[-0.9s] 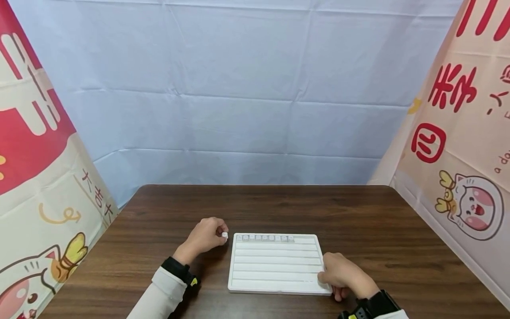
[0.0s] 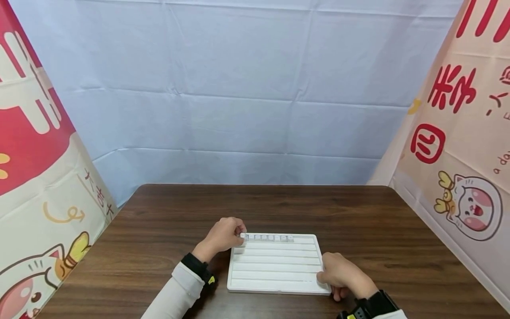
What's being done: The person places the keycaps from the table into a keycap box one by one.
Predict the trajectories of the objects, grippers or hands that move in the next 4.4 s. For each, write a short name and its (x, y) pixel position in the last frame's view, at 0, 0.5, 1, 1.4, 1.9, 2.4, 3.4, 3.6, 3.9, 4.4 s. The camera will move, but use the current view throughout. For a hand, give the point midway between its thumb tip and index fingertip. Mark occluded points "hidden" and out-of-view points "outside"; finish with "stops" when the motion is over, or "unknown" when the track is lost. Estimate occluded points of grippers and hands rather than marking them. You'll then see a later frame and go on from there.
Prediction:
small white keycap: (243, 235) (254, 235) (260, 234) (266, 231) (276, 231) (286, 232) (298, 235) stops
left hand: (250, 236) (261, 237) (267, 235) (274, 234) (283, 233) (292, 235) (305, 236) (304, 237) stops

